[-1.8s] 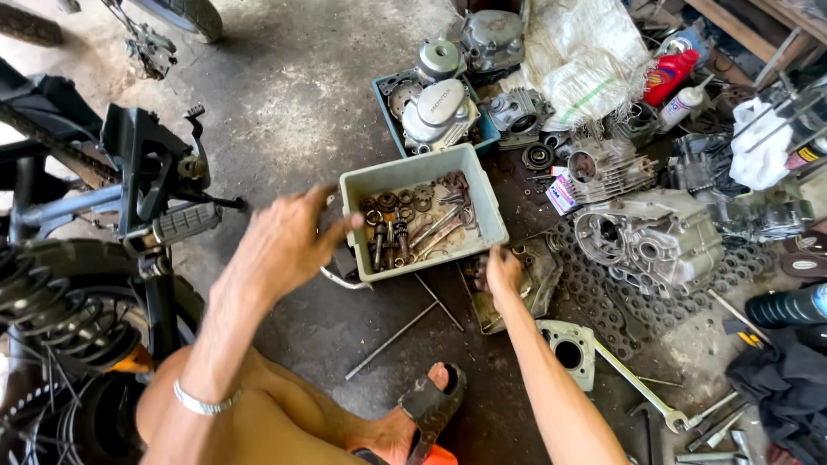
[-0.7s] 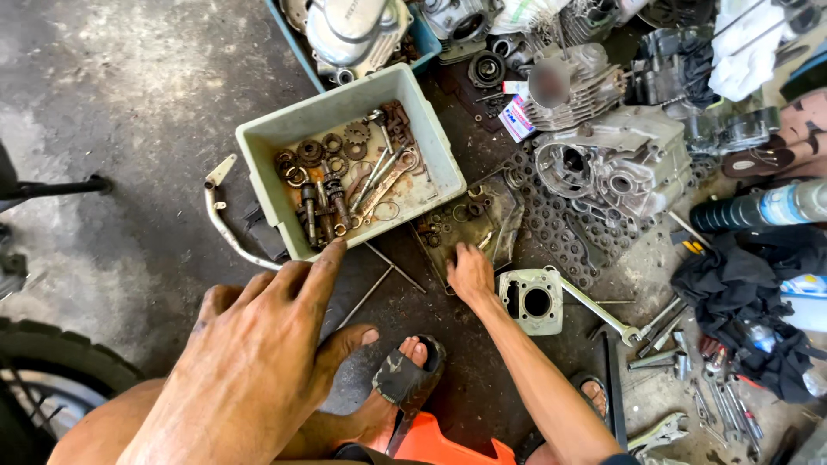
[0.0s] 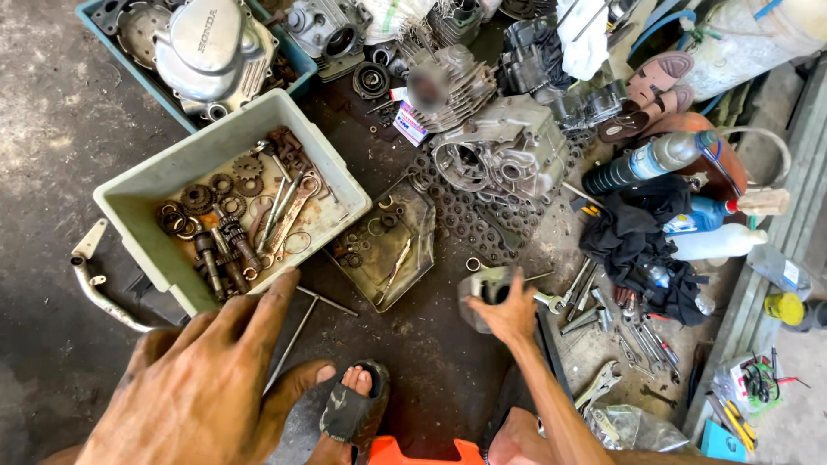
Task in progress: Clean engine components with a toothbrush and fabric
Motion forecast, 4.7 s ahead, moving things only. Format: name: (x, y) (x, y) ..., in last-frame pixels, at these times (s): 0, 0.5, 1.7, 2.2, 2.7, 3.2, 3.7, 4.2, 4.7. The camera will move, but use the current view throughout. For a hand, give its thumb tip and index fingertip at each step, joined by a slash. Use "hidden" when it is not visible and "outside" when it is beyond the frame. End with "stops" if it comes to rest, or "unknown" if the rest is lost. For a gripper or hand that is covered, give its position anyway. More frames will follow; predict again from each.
dirty cut plastic jug tray: (384, 245) (384, 245) (428, 331) (442, 339) (482, 338) (442, 329) (434, 333) (440, 345) (440, 345)
silver engine cylinder block: (491, 297) (575, 244) stops
clear plastic bottle of dark liquid: (649, 161) (649, 161) (649, 161) (649, 161) (649, 161) (634, 170) (621, 239) (595, 386) (533, 375)
left hand: (334, 367)/(294, 265) (331, 349)/(279, 264) (343, 404)/(308, 323) (377, 416)/(351, 351) (420, 370)/(398, 308) (416, 357)/(398, 339) (403, 353)/(390, 360) (575, 367)/(582, 327) (525, 351)/(507, 341)
right hand: (461, 299)/(512, 262) (549, 231)/(600, 236) (427, 368)/(421, 350) (447, 332)/(447, 322) (605, 214)/(621, 214) (634, 151)/(648, 156) unknown

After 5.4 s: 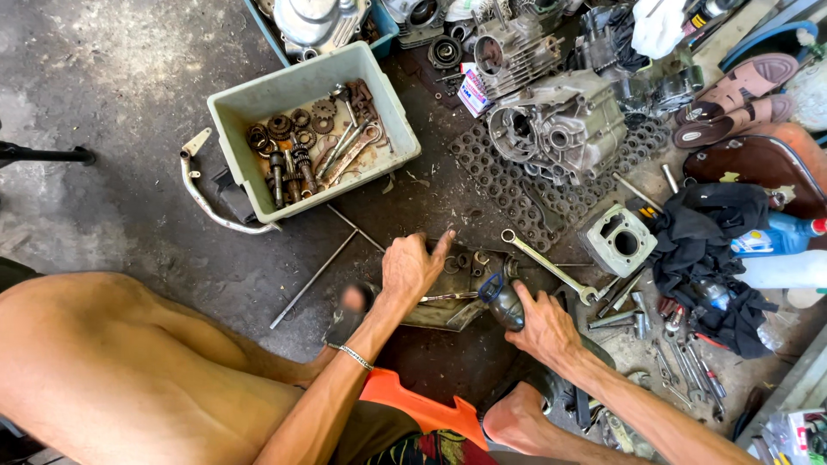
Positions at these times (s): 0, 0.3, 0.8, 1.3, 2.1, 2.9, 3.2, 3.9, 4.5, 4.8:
dirty cut plastic jug tray: (455, 289) (455, 289) (455, 289) (455, 289) (455, 289) (455, 289) (455, 289) (484, 285) (456, 286) (447, 289)
clear plastic bottle of dark liquid: (512, 307) (509, 311) (505, 307) (506, 307) (508, 305) (580, 316) (589, 335) (749, 161) (720, 174) (720, 167)
left hand: (452, 234)/(428, 257) (449, 235)/(428, 258) (451, 238)/(436, 253) (457, 246)/(444, 256) (510, 294)/(502, 277) (589, 302)/(604, 283) (575, 314)/(607, 314) (499, 286)/(505, 258) (449, 301)/(449, 281) (432, 308)/(434, 290)
right hand: (510, 334)/(517, 285) (510, 338)/(514, 289) (504, 336)/(512, 286) (504, 338)/(513, 287) (497, 331)/(516, 277) (569, 346)/(587, 286) (591, 363)/(591, 299) (742, 151)/(811, 146) (711, 165)/(779, 175) (703, 172)/(751, 170)

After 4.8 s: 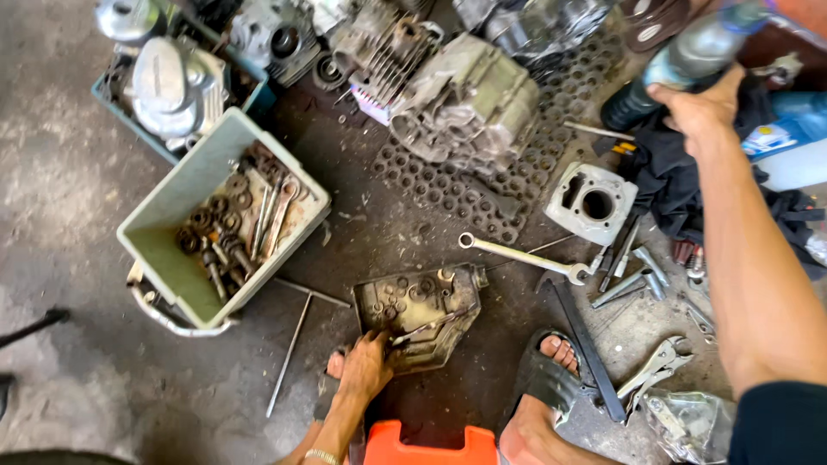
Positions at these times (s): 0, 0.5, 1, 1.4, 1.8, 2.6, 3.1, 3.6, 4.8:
dirty cut plastic jug tray: (417, 316) (418, 314) (401, 325) stops
dirty white toothbrush: (425, 327) (425, 327) (425, 330) (418, 302) (400, 332) (408, 305) (420, 336) (408, 313) (400, 337)
left hand: (398, 350)/(397, 329) (388, 355)/(386, 326) (364, 353)/(371, 337) (385, 344)/(381, 324) (401, 328)/(384, 314) (396, 337)/(374, 309) (399, 334)/(388, 321) (399, 335)/(386, 320) (391, 346)/(361, 303)
right hand: (650, 88)/(711, 61) (448, 311)/(444, 302) (440, 321)/(434, 318) (431, 323)/(429, 312) (422, 332)/(417, 320) (431, 321)/(433, 315) (433, 339)/(435, 329) (418, 331)/(420, 324) (411, 346)/(410, 335)

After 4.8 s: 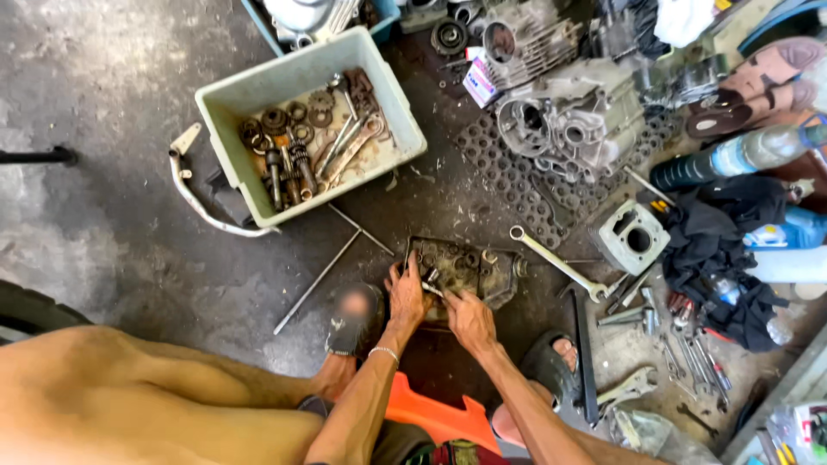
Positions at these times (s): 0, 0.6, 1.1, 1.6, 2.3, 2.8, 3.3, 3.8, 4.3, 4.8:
dirty white toothbrush: (437, 292) (431, 303) (438, 272) (435, 279) (432, 276) (434, 270) (429, 277) (452, 295) (432, 305) (430, 283)
left hand: (428, 297)/(413, 249) (411, 279)/(423, 266) (413, 279)/(419, 253) (413, 283)/(419, 259) (413, 291)/(418, 264) (416, 288)/(420, 266) (413, 287)/(419, 264) (414, 283)/(417, 261) (415, 282)/(418, 261) (414, 290)/(420, 268)
right hand: (446, 303)/(444, 293) (436, 305)/(441, 301) (454, 269)/(456, 267) (452, 275)/(455, 271) (446, 278)/(451, 272) (440, 277)/(446, 272) (439, 273)/(446, 269) (460, 289)/(465, 286) (431, 302)/(434, 299) (440, 278)/(442, 274)

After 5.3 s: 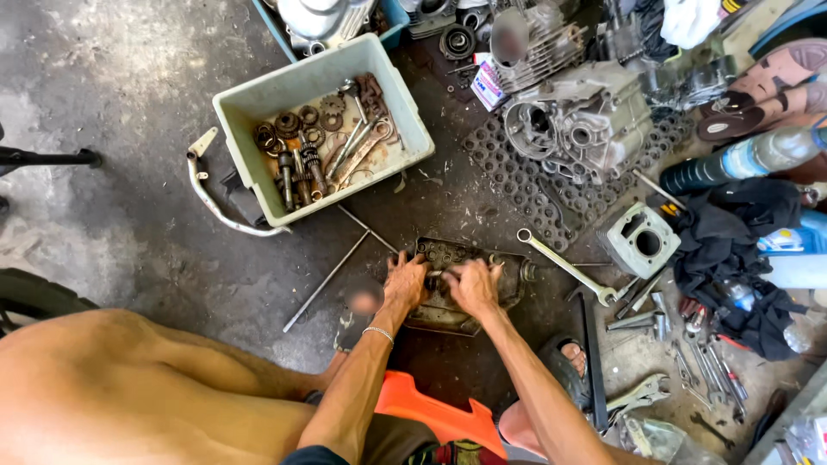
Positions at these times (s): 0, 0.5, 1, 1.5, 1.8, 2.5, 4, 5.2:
dirty white toothbrush: (439, 273) (446, 271) (457, 271) (489, 296) (454, 280) (448, 269) (451, 275) (489, 301)
left hand: (424, 288)/(431, 266) (423, 287)/(433, 266) (424, 289)/(430, 266) (425, 285)/(429, 264) (422, 286)/(429, 266) (425, 292)/(432, 269) (433, 295)/(438, 250) (431, 283)/(439, 265)
right hand: (441, 278)/(448, 276) (450, 279)/(453, 277) (470, 274)/(472, 272) (498, 296)/(505, 292) (460, 283)/(464, 283) (453, 276)/(456, 274) (461, 277)/(464, 277) (499, 299)/(501, 294)

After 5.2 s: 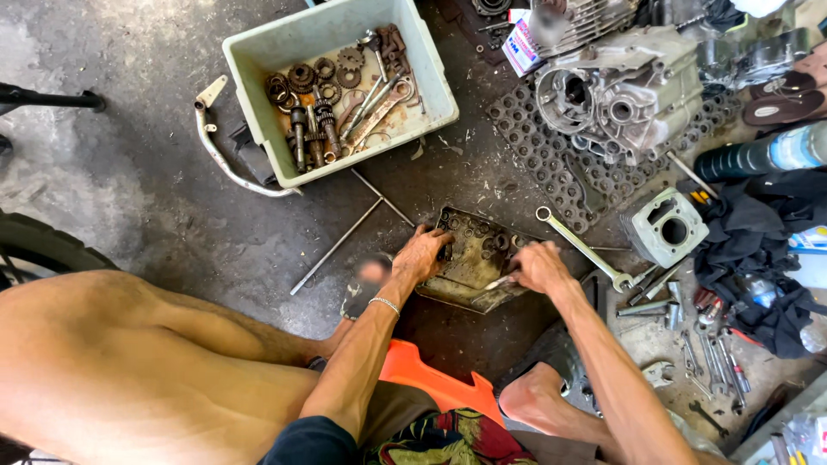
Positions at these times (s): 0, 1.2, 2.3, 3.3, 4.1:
dirty white toothbrush: (500, 282) (457, 257) (454, 263) (455, 262) (462, 276)
right hand: (510, 281)/(513, 275) (470, 256)/(475, 255) (457, 282)/(463, 284) (452, 278)/(459, 280) (457, 280)/(464, 285)

